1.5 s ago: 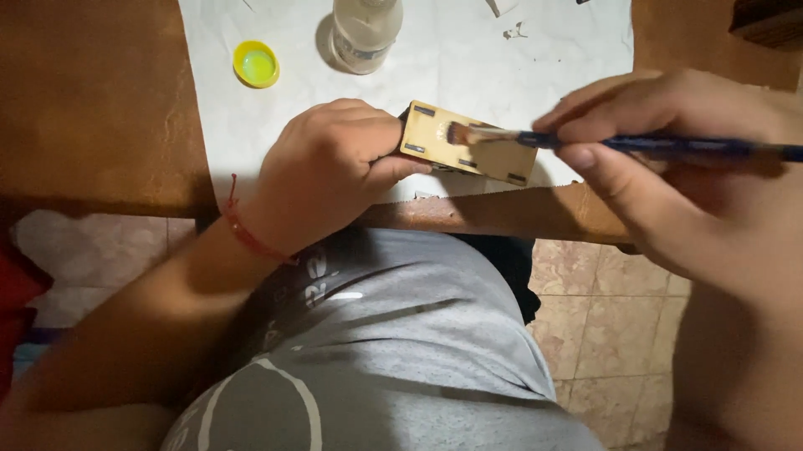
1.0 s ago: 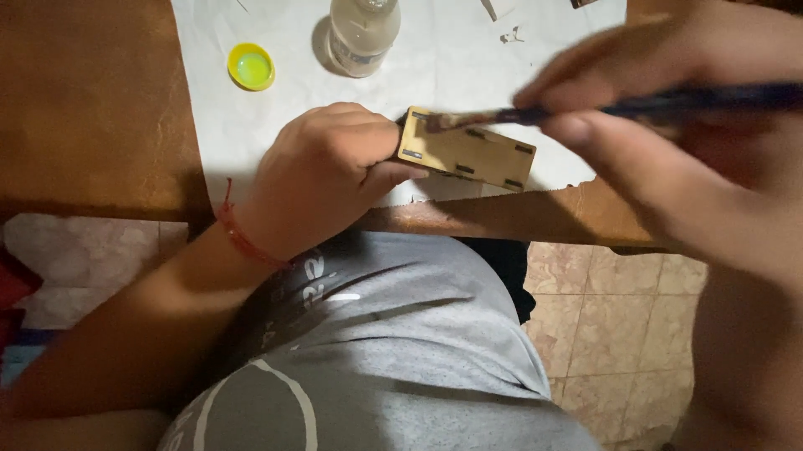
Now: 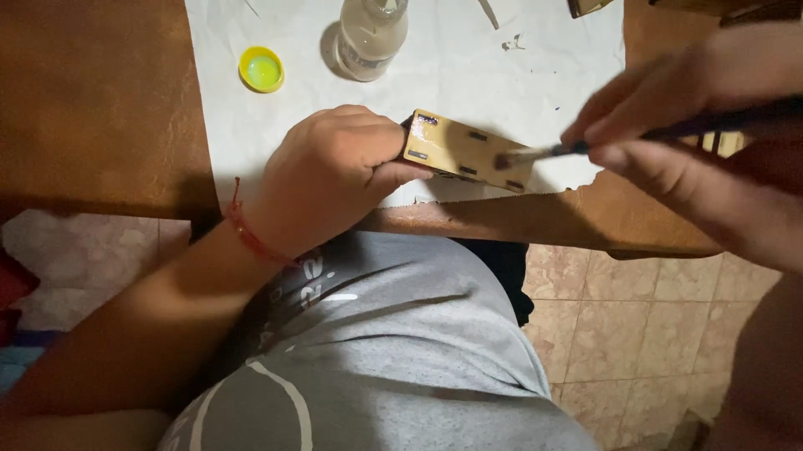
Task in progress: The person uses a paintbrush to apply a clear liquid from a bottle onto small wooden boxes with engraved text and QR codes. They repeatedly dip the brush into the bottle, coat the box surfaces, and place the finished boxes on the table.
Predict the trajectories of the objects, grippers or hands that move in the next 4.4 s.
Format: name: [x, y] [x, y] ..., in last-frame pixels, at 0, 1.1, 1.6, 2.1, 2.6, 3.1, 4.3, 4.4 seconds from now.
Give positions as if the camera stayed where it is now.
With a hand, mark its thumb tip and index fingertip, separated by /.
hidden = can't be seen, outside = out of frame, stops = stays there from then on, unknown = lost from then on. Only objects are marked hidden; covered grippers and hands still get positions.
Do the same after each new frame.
blue-handled paintbrush: [678, 129] [706, 107] [547, 55] [731, 190] [655, 202] [634, 198] [633, 199] [622, 191]
left hand: [434, 171]/[365, 172] [425, 164]/[368, 169] [387, 159]/[352, 177] [423, 169]/[380, 169] [424, 164]/[428, 152] [423, 163]/[414, 160] [428, 165]/[378, 168] [430, 165]/[378, 166]
right hand: [586, 161]/[588, 157] [585, 142]/[583, 135] [486, 104]/[475, 101] [755, 160]/[734, 192] [667, 186]/[645, 197] [656, 179]/[637, 194] [584, 187]/[581, 178] [557, 177]/[555, 173]

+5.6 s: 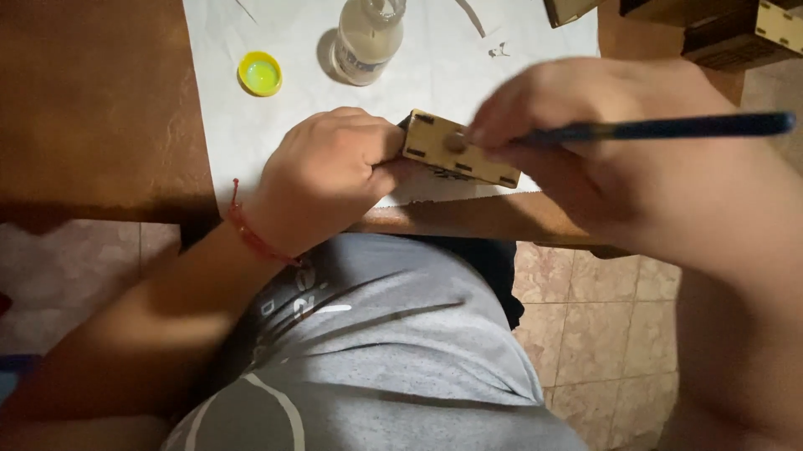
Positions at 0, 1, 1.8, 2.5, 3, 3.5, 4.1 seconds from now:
wooden box engraved with KM 656 and a QR code: [459, 152] [466, 182] [512, 185] [525, 210] [547, 217] [552, 221] [543, 219]
blue-handled paintbrush: [602, 132] [693, 234] [646, 377] [742, 392] [720, 404] outside [725, 383]
left hand: [393, 167]/[368, 170] [371, 173]/[372, 195] [422, 209]/[408, 253] [454, 242]/[431, 270] [469, 243]/[435, 279] [483, 260]/[438, 283] [473, 250]/[440, 282]
right hand: [499, 143]/[491, 149] [751, 297]/[723, 266] [619, 361]/[597, 306] [720, 369]/[679, 348] [697, 405]/[660, 367] [612, 443]/[597, 403] [697, 344]/[653, 319]

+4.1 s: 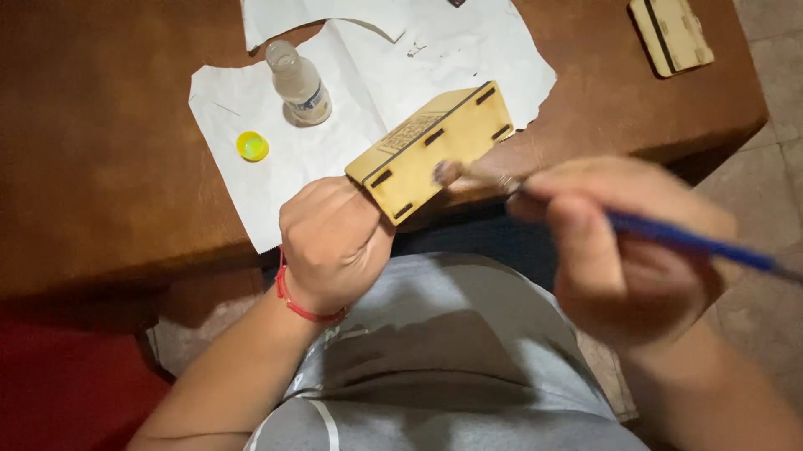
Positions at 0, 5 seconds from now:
wooden box engraved with KM 656 and a QR code: [432, 150] [439, 177]

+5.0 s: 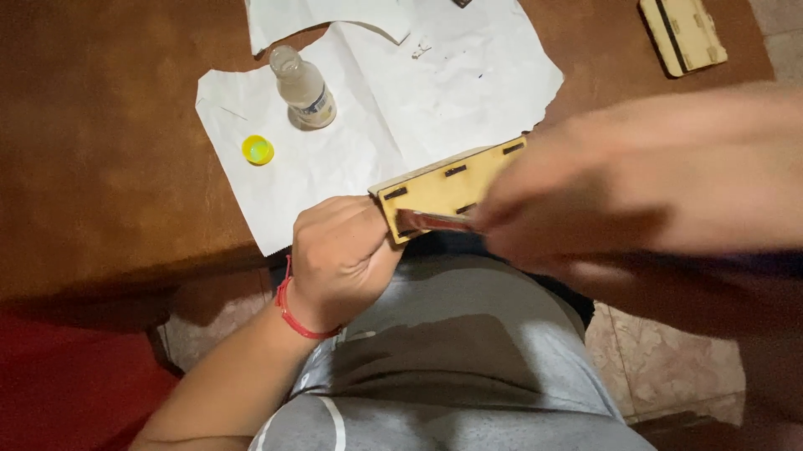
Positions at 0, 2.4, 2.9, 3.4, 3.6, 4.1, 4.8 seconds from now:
wooden box engraved with KM 656 and a QR code: [452, 188] [449, 208] [446, 210] [463, 224] [464, 220] [462, 223] [468, 219]
blue-handled paintbrush: hidden hidden hidden [723, 189] [777, 181] [666, 216] [671, 249]
left hand: [393, 214]/[381, 248] [395, 235]/[382, 266] [396, 235]/[368, 271] [409, 240]/[372, 280] [395, 237]/[364, 277] [393, 251]/[379, 278] [398, 260]/[379, 279]

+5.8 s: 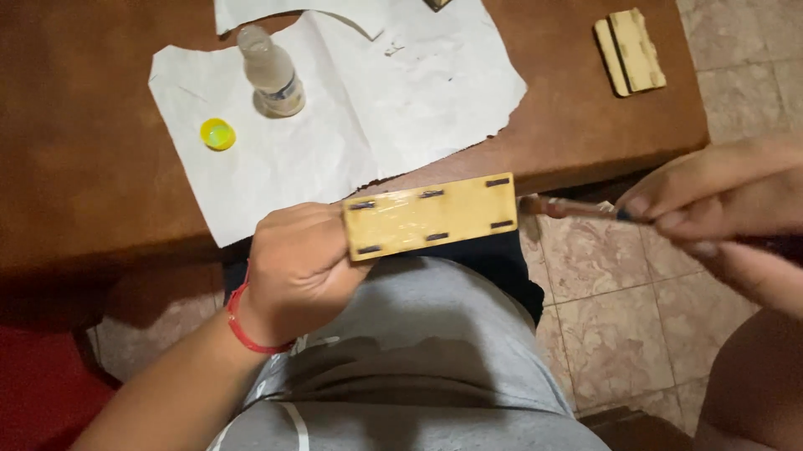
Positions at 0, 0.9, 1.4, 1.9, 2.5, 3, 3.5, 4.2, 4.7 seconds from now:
wooden box engraved with KM 656 and a QR code: [430, 217] [403, 226] [400, 219] [411, 159] [410, 137] [413, 138] [418, 169] [407, 153] [409, 143]
blue-handled paintbrush: [690, 225] [719, 240] [682, 205] [697, 148] [655, 162] [553, 236] [580, 252] [566, 215] [525, 272]
left hand: [360, 225]/[337, 267] [367, 241]/[385, 227] [365, 229]/[390, 214] [371, 176]/[387, 167] [392, 185]/[395, 142] [384, 194]/[405, 139] [370, 165]/[385, 163] [374, 181]/[354, 218] [382, 184]/[393, 205]
right hand: [701, 231]/[663, 219] [762, 235]/[767, 229] [693, 223]/[696, 211] [701, 155]/[711, 144] [653, 157]/[653, 148] [514, 233]/[487, 201] [594, 276]/[561, 233] [502, 201]/[495, 191] [463, 246]/[446, 230]

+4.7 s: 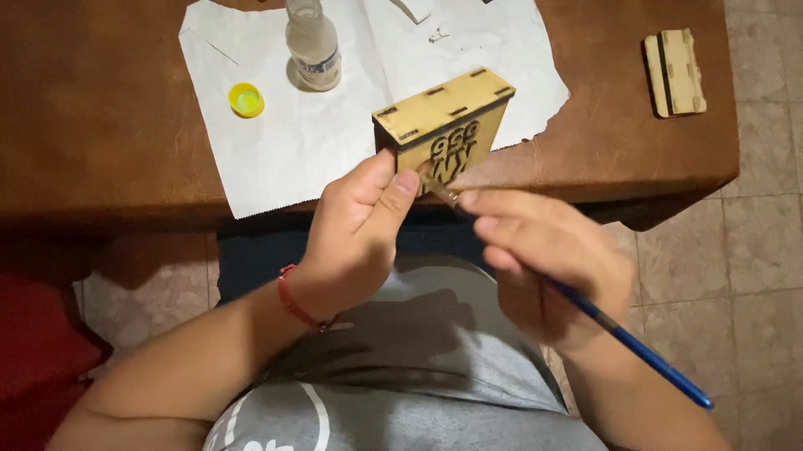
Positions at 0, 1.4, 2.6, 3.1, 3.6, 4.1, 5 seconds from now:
wooden box engraved with KM 656 and a QR code: [444, 134] [440, 134] [458, 148] [461, 155] [459, 156] [464, 145] outside
blue-handled paintbrush: [558, 284] [629, 259] [645, 244] [624, 256] [636, 266] [591, 294] outside
left hand: [411, 174]/[417, 197] [395, 158]/[422, 128] [407, 156]/[431, 131] [416, 172]/[436, 184] [411, 174]/[401, 210] [420, 169]/[418, 204] outside
right hand: [496, 250]/[477, 230] [551, 228]/[539, 214] [572, 211]/[558, 198] [550, 217]/[543, 206] [563, 225]/[549, 207] [536, 252]/[512, 239] outside

